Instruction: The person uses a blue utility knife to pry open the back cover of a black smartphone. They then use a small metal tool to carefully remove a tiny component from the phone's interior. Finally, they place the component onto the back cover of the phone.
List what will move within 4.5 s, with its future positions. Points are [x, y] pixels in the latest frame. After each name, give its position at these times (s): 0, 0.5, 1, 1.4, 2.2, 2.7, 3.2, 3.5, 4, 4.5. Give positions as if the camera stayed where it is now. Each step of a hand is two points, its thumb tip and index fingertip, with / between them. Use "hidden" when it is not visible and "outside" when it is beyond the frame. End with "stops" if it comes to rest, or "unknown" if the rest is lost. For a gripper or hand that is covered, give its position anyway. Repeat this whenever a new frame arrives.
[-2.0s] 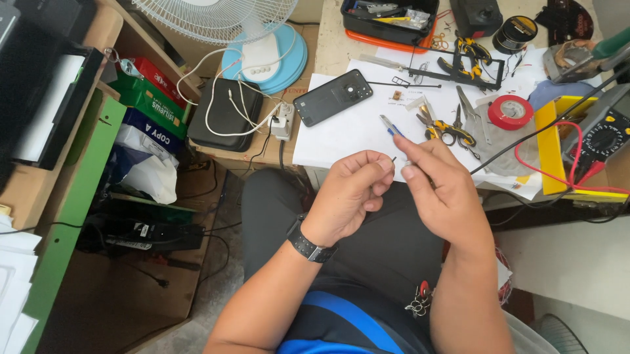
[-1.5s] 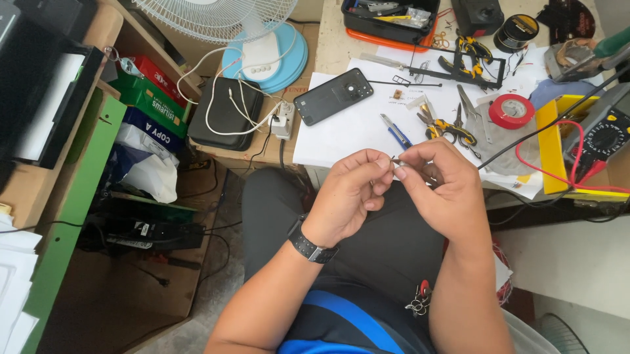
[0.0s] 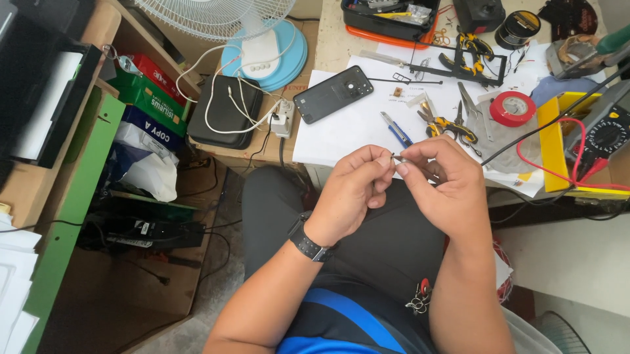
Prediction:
small metal tool: [423, 170] [423, 171] [440, 159] [424, 169] [423, 170] [455, 151] [424, 169] [420, 169] [420, 168] [461, 148]
right hand: [405, 163]/[406, 152] [404, 163]/[404, 153] [422, 151]/[422, 140] [406, 162]/[406, 152] [404, 164]/[402, 155] [435, 142]/[435, 133] [406, 161]/[404, 153] [403, 161]/[399, 155] [403, 160]/[400, 153] [443, 136]/[444, 129]

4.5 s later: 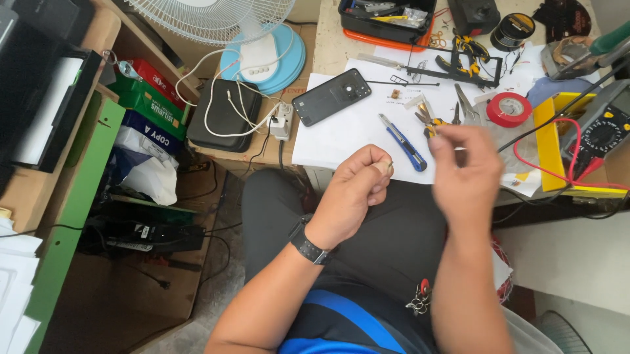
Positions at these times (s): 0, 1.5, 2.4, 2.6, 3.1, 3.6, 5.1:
small metal tool: [458, 148] [430, 173] [434, 170] [433, 171] [432, 165] [421, 169] [432, 163]
tiny dark phone component: [391, 164] [393, 164] [399, 161] [396, 161] [385, 151] [385, 151] [396, 159]
left hand: [387, 168]/[389, 174] [383, 161]/[390, 163] [391, 165]/[394, 164] [391, 165]/[393, 164] [381, 156]/[386, 156] [381, 158]/[384, 157] [391, 166]/[394, 165]
right hand: [440, 137]/[441, 130] [402, 159]/[400, 160] [409, 156]/[403, 157] [406, 156]/[403, 157] [415, 153]/[406, 148] [402, 156]/[398, 151] [415, 150]/[408, 142]

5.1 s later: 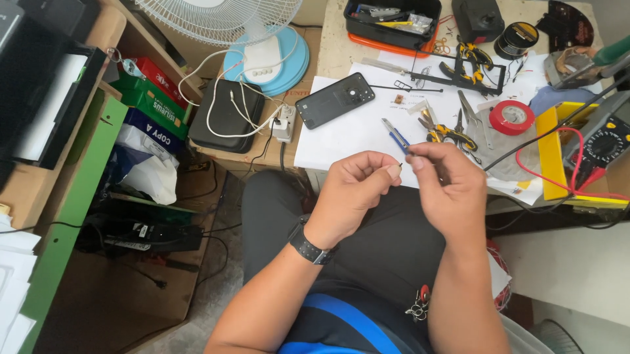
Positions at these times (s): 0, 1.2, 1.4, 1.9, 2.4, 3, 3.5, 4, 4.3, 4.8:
black smartphone: [335, 100] [335, 100] [335, 100] [335, 100] [335, 101] [328, 108] [361, 114] [393, 140] [391, 121] [382, 119]
small metal tool: [437, 169] [394, 156] [389, 152] [396, 152] [396, 163] [400, 154] [414, 156] [420, 159] stops
tiny dark phone component: [401, 164] [368, 148] [365, 147] [370, 145] [378, 143] [375, 143] [387, 139] [391, 148] stops
left hand: [396, 171]/[398, 170] [357, 145]/[369, 152] [358, 142]/[366, 151] [348, 137]/[355, 143] [307, 116]/[297, 116] [289, 108]/[288, 108] [307, 117]/[308, 115] [316, 138]/[314, 131] [333, 128]/[332, 114] [359, 140]/[366, 141]
right hand: [420, 155]/[413, 147] [377, 144]/[373, 148] [372, 143]/[368, 149] [379, 144]/[375, 150] [383, 142]/[378, 146] [383, 143]/[376, 148] [395, 140]/[392, 138] [406, 150]/[399, 149] [406, 144]/[403, 143] [405, 140]/[397, 142]

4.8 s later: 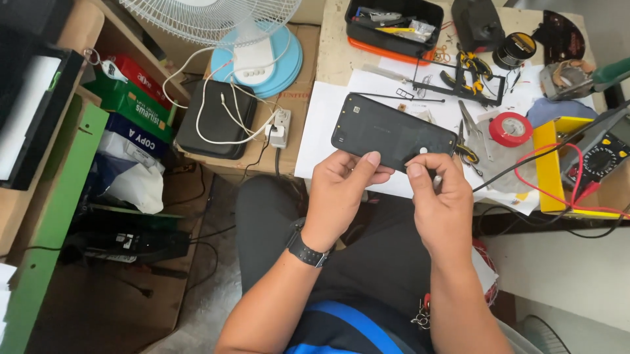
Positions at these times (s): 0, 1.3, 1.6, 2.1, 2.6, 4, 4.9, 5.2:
black smartphone: [393, 135] [394, 141] [387, 140] [394, 140] [385, 143] [380, 145] [372, 157] [370, 158]
small metal tool: [437, 183] [436, 186] [444, 185] [456, 191] [439, 192] hidden hidden hidden
tiny dark phone component: [406, 166] [403, 169] [410, 166] [419, 169] [404, 171] [388, 173] [379, 175] [377, 175]
left hand: [372, 160]/[377, 160] [382, 169]/[388, 160] [380, 166]/[385, 160] [382, 170]/[388, 165] [378, 168]/[387, 161] [372, 173]/[385, 166] [365, 171]/[377, 168] [363, 171]/[374, 168]
right hand: [421, 161]/[412, 163] [414, 168]/[410, 166] [425, 167]/[421, 168] [432, 168]/[427, 168] [415, 168]/[412, 168] [401, 173]/[393, 174] [391, 177]/[384, 176] [389, 177]/[382, 176]

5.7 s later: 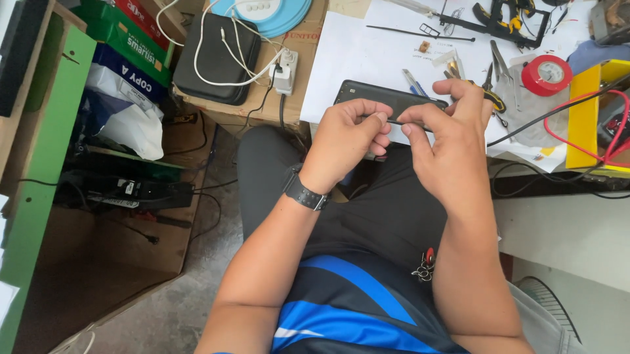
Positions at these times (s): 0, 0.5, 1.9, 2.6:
black smartphone: [391, 105] [394, 110] [389, 89] [360, 72]
left hand: [382, 115]/[392, 114] [381, 118]/[390, 114] [381, 114]/[394, 104] [356, 91]/[363, 88]
right hand: [410, 123]/[401, 124] [409, 127]/[400, 123] [404, 118]/[401, 118] [380, 91]/[376, 93]

